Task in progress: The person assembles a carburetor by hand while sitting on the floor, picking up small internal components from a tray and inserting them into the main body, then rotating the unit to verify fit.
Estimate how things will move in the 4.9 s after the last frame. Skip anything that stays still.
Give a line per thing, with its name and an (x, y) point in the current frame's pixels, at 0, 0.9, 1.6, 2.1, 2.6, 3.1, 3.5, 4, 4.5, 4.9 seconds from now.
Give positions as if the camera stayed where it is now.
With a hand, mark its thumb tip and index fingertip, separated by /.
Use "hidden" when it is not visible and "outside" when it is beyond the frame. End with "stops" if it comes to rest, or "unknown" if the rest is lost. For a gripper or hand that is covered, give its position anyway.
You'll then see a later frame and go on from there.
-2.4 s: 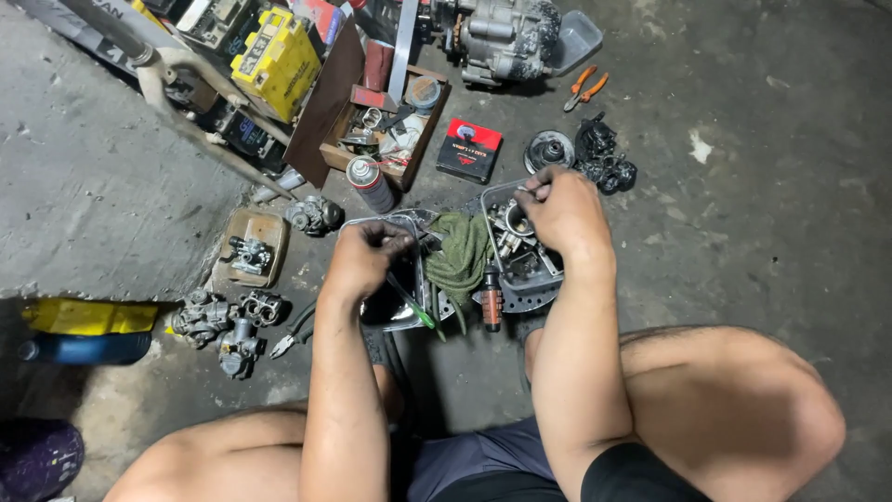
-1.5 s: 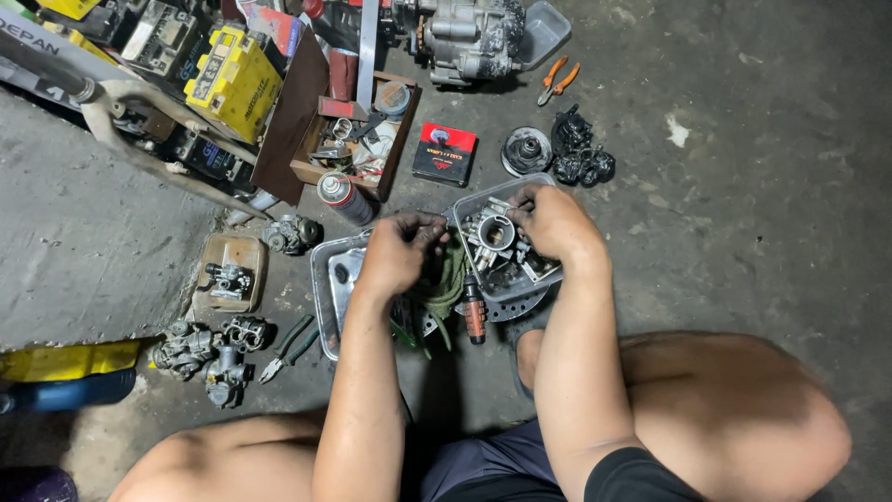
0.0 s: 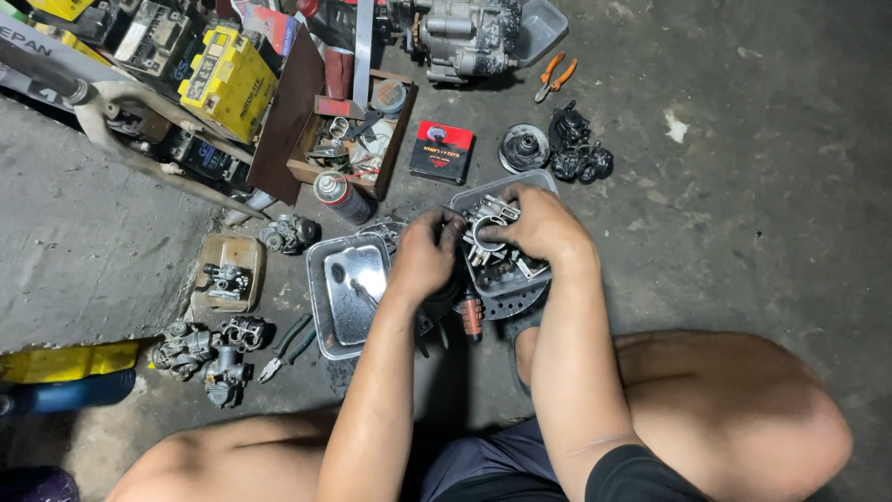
silver carburetor body: (489, 234) (497, 226) (503, 218) (513, 199) (518, 192) (509, 202) (513, 197) (519, 189) stops
left hand: (456, 225)/(460, 225) (439, 246)/(436, 241) (448, 239)/(446, 237) (450, 243)/(446, 238) (450, 242)/(448, 240) (450, 241)/(448, 240) (449, 238)/(444, 228) (485, 254)/(488, 250) (485, 259)/(487, 254) (487, 262)/(489, 255)
right hand: (484, 234)/(502, 207) (515, 214)/(521, 202) (529, 205)/(535, 194) (521, 206)/(528, 187) (534, 196)/(545, 177) (533, 225)/(531, 185) (552, 215)/(542, 172) (557, 201)/(553, 166) stops

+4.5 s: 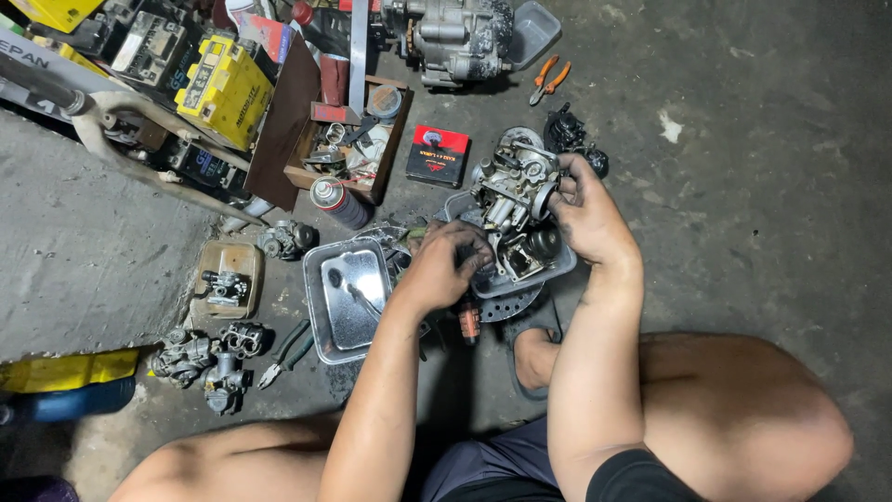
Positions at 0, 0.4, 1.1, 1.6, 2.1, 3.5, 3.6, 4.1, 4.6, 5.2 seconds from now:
silver carburetor body: (516, 188) (516, 188) (531, 178) (548, 175) (549, 161) (429, 213) (430, 215) (452, 221) (444, 220) (432, 212)
left hand: (482, 260)/(483, 255) (483, 263)/(486, 256) (484, 230)/(487, 229) (488, 218)/(491, 217) (500, 250)/(501, 239) (389, 195)/(384, 187) (393, 194)/(389, 185) (393, 192)/(405, 185) (396, 201)/(413, 191) (394, 206)/(411, 195)
right hand: (550, 199)/(548, 166) (549, 198)/(551, 170) (560, 189)/(567, 167) (574, 194)/(576, 180) (562, 187)/(575, 154) (467, 245)/(449, 220) (497, 245)/(477, 209) (494, 213)/(487, 185) (476, 217)/(471, 195) (526, 267)/(522, 224)

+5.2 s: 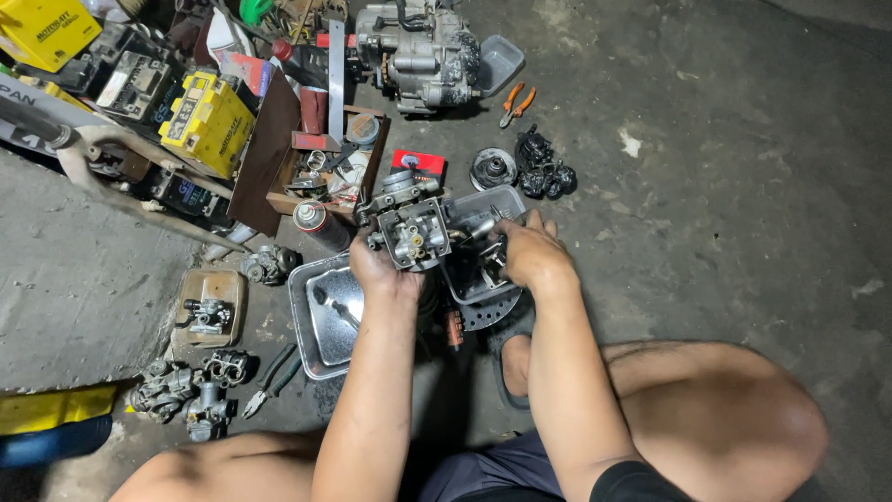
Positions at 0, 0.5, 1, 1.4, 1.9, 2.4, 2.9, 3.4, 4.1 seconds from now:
silver carburetor body: (410, 226) (413, 227) (399, 232) (384, 234) (374, 233) (373, 232) (372, 226) (378, 229) (392, 230)
black carburetor float: hidden (490, 231) (475, 195) (471, 199) (457, 195) (451, 218) (417, 220) (446, 201) (446, 206)
left hand: (374, 222)/(389, 211) (376, 222)/(390, 209) (357, 223)/(370, 209) (340, 224)/(351, 213) (328, 229)/(336, 220) (324, 236)/(328, 228) (327, 225)/(330, 220) (331, 224)/(331, 217) (348, 218)/(349, 210)
right hand: (502, 275)/(496, 235) (482, 242)/(488, 230) (477, 214)/(496, 172) (474, 207)/(479, 166) (468, 195)/(451, 156) (446, 212)/(437, 182) (431, 217)/(419, 185) (454, 192)/(430, 164) (427, 221)/(452, 174)

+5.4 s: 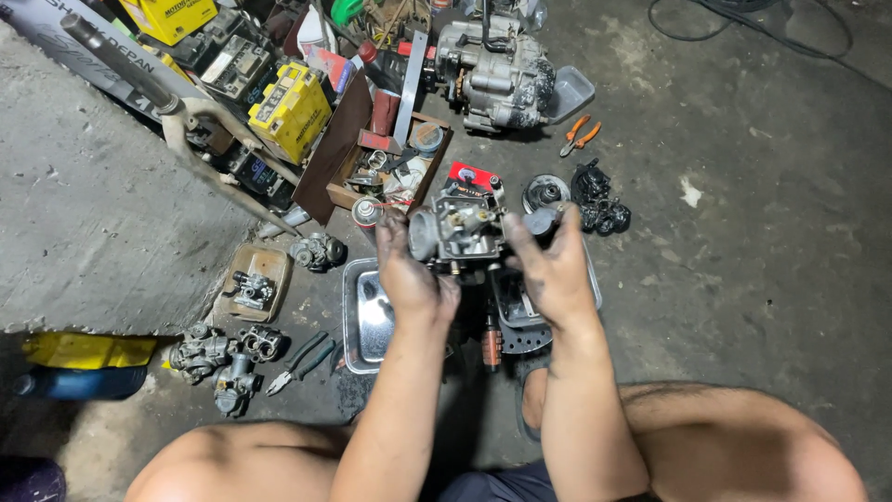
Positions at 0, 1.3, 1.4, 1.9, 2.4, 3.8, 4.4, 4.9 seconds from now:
silver carburetor body: (461, 233) (466, 244) (464, 243) (463, 243) (473, 244) (518, 261) (527, 271) (526, 273)
black carburetor float: (541, 223) (481, 242) (479, 241) (481, 238) (488, 243) (531, 264) (540, 273) (534, 279)
left hand: (394, 224)/(400, 225) (401, 217)/(410, 216) (394, 219)/(401, 219) (400, 210)/(408, 210) (418, 211)/(428, 213) (470, 233)/(463, 216) (491, 266)/(484, 261) (504, 280)/(493, 271)
right hand: (509, 219)/(540, 213) (471, 277)/(494, 207) (472, 276)/(492, 208) (476, 263)/(506, 201) (471, 266)/(488, 208) (500, 292)/(551, 235) (508, 305)/(561, 243) (502, 317)/(550, 258)

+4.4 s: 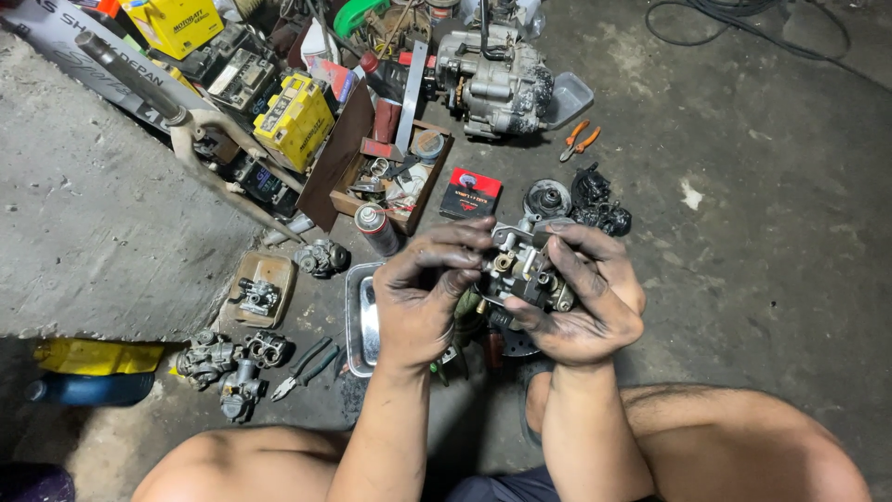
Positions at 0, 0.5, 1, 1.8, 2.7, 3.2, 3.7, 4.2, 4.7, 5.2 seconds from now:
black carburetor float: (534, 272) (528, 278) (523, 280) (526, 279) (523, 278) (518, 283) (512, 292) stops
left hand: (486, 266)/(479, 261) (498, 279)/(488, 271) (504, 272)/(500, 262) (488, 262)/(481, 255) (505, 279)/(502, 269) (500, 280)/(497, 274) (500, 294)/(482, 244) (496, 295)/(480, 251) (502, 294)/(477, 266) (499, 294)/(473, 262)
right hand: (504, 303)/(553, 243) (497, 315)/(542, 257) (489, 317)/(530, 259) (499, 317)/(540, 258) (494, 315)/(535, 258) (489, 321)/(527, 265) (487, 334)/(517, 274) stops

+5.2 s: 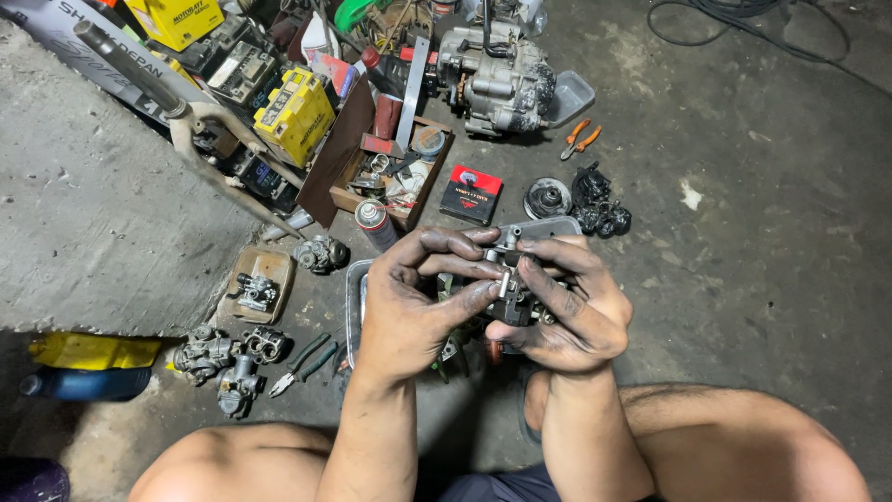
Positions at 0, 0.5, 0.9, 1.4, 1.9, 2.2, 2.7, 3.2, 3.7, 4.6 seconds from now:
silver carburetor body: (514, 273) (519, 273) (520, 274) (516, 276) (524, 288) (526, 291) (534, 295) (528, 283) (513, 238) (441, 185)
black carburetor float: (513, 289) (519, 284) (520, 281) (533, 278) (560, 282) (576, 283) (626, 294) (607, 255) (532, 244) hidden
left hand: (505, 290)/(478, 258) (506, 291)/(479, 260) (504, 288)/(481, 254) (479, 264)/(470, 241) (526, 347)/(518, 250) (529, 341)/(520, 252) (527, 347)/(517, 258) (517, 326)/(508, 260) (458, 215)/(493, 209) (413, 190)/(428, 182)
right hand: (492, 336)/(520, 271) (497, 330)/(530, 268) (499, 325)/(529, 263) (506, 326)/(541, 260) (541, 344)/(574, 255) (568, 343)/(587, 255) (630, 354)/(646, 268) (624, 306)/(632, 219) (497, 266)/(541, 202) (377, 251)/(372, 242)

